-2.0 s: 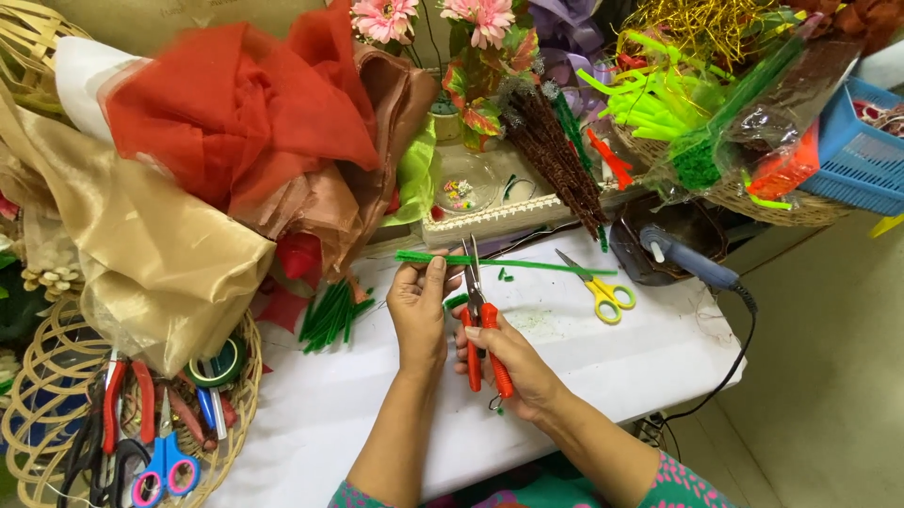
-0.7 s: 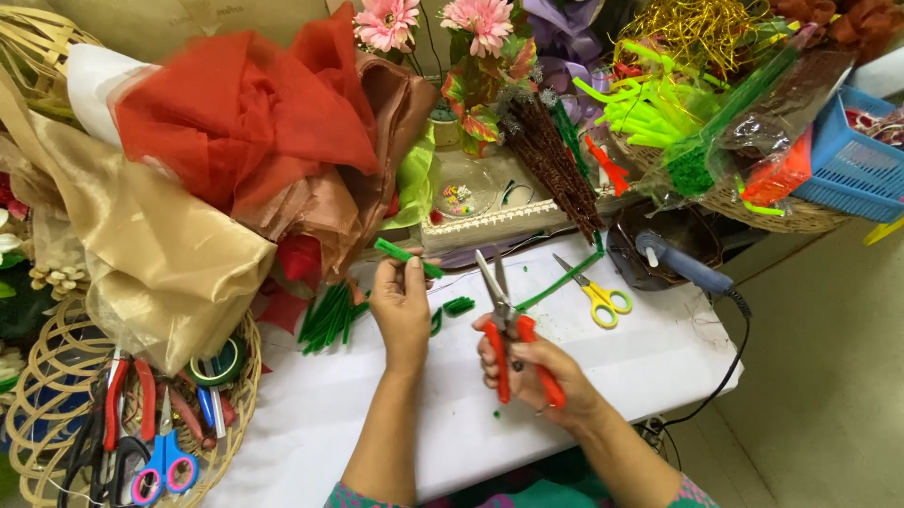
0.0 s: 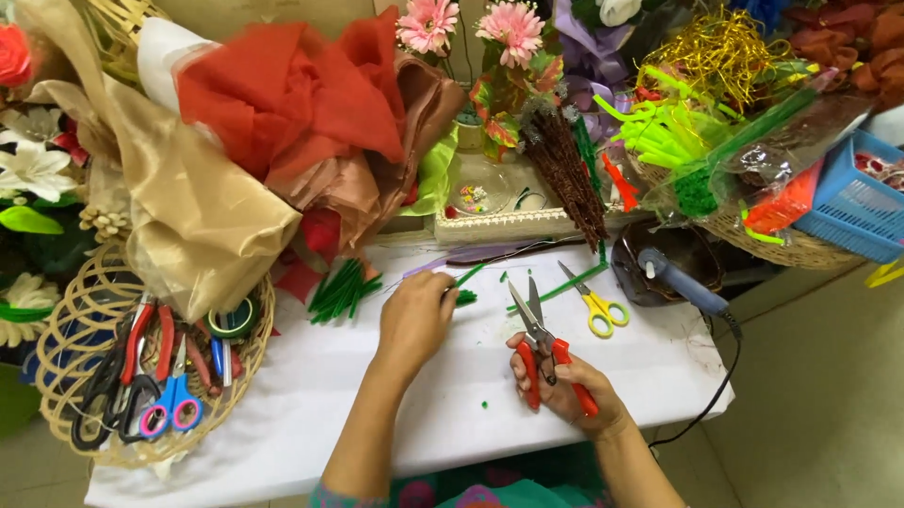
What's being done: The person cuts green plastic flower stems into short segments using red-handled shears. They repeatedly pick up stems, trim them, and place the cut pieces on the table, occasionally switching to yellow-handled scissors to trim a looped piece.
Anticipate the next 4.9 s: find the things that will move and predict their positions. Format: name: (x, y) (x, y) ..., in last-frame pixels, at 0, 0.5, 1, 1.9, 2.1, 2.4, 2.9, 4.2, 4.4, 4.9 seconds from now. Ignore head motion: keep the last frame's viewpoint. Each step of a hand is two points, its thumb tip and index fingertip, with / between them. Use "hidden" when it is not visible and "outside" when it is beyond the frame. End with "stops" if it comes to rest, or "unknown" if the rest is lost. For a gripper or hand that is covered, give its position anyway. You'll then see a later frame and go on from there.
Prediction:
red-handled shears: (544, 346) (553, 372) (515, 393) (535, 363) (528, 342) (509, 353) (515, 324) (490, 316) stops
long green stem: (564, 288) (564, 288) (564, 288) (564, 288) (564, 288) (564, 288) (564, 288) (564, 288) (552, 274) (535, 287)
short green stem piece: (462, 279) hidden hidden hidden hidden (424, 270) (439, 245) (443, 265) (458, 270) (455, 270)
left hand: (453, 293)/(450, 296) (352, 302)/(349, 295) (340, 299)/(338, 290) (334, 298)/(337, 290) (360, 317)/(360, 313) (417, 284)/(419, 284) (433, 258)/(442, 262) (434, 282)/(441, 282) (452, 282)/(463, 281) (447, 280)/(452, 278)
right hand: (557, 370)/(512, 344) (539, 392)/(515, 348) (496, 409)/(483, 351) (508, 383)/(496, 336) (503, 359)/(493, 314) (491, 381)/(475, 330) (486, 375)/(475, 317) (527, 311)/(525, 300) (532, 296)/(534, 290) (548, 289)/(537, 283)

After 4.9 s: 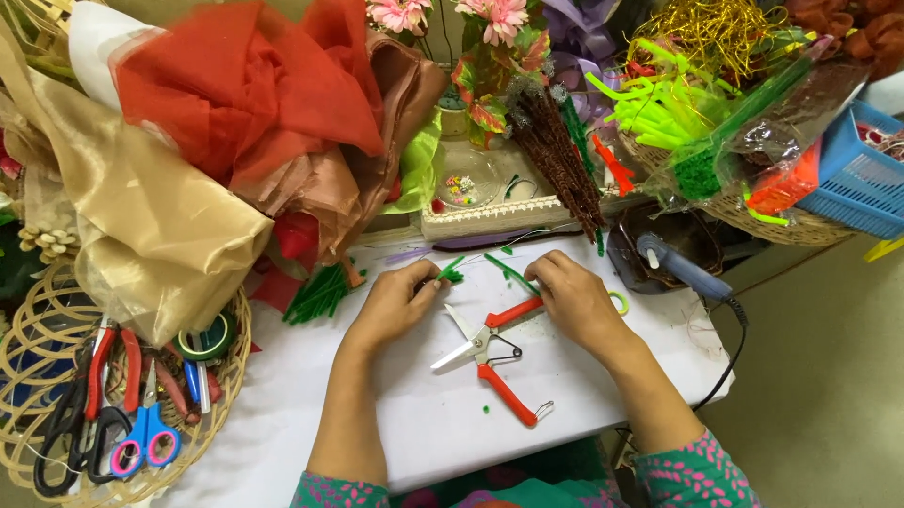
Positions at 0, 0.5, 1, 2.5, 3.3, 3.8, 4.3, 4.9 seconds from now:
long green stem: (528, 284) (525, 267) (525, 299) (476, 255) (469, 282) (464, 287) (462, 283) (469, 288)
short green stem piece: (444, 272) (429, 258) (438, 263) (443, 266) (448, 260) (433, 259) stops
left hand: (436, 284)/(441, 281) (421, 276)/(431, 273) (431, 283)/(441, 283) (443, 260)/(451, 260) (451, 260)/(454, 256) (431, 255)/(434, 255) (440, 256)/(443, 254) (434, 252)/(443, 250)
right hand: (543, 286)/(531, 281) (537, 287)/(533, 274) (533, 310)/(519, 296) (476, 263)/(465, 248) (472, 277)/(467, 269) (470, 270)/(459, 269) (466, 287)/(462, 297) (474, 263)/(461, 289)

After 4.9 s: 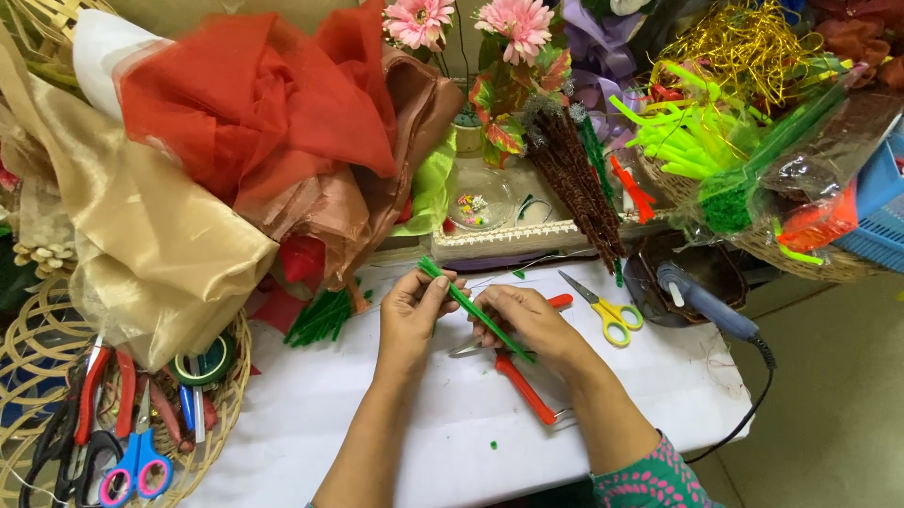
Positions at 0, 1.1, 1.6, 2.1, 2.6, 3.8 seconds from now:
red-handled shears: (506, 349) (507, 347) (525, 345) (521, 396) (477, 351) (469, 349)
long green stem: (477, 312) (464, 303) (459, 295) (456, 288) (465, 293) (467, 296)
short green stem piece: (445, 284) (431, 282) (421, 275) (419, 277) (428, 284) (432, 285)
left hand: (444, 278)/(453, 275) (427, 272)/(436, 270) (415, 268)/(425, 265) (413, 275)/(420, 268) (422, 283)/(433, 274) (429, 283)/(437, 285)
right hand: (485, 292)/(470, 318) (522, 316)/(516, 304) (535, 391)/(540, 314) (503, 430)/(506, 419) (466, 362)/(452, 365) (459, 352)/(446, 360)

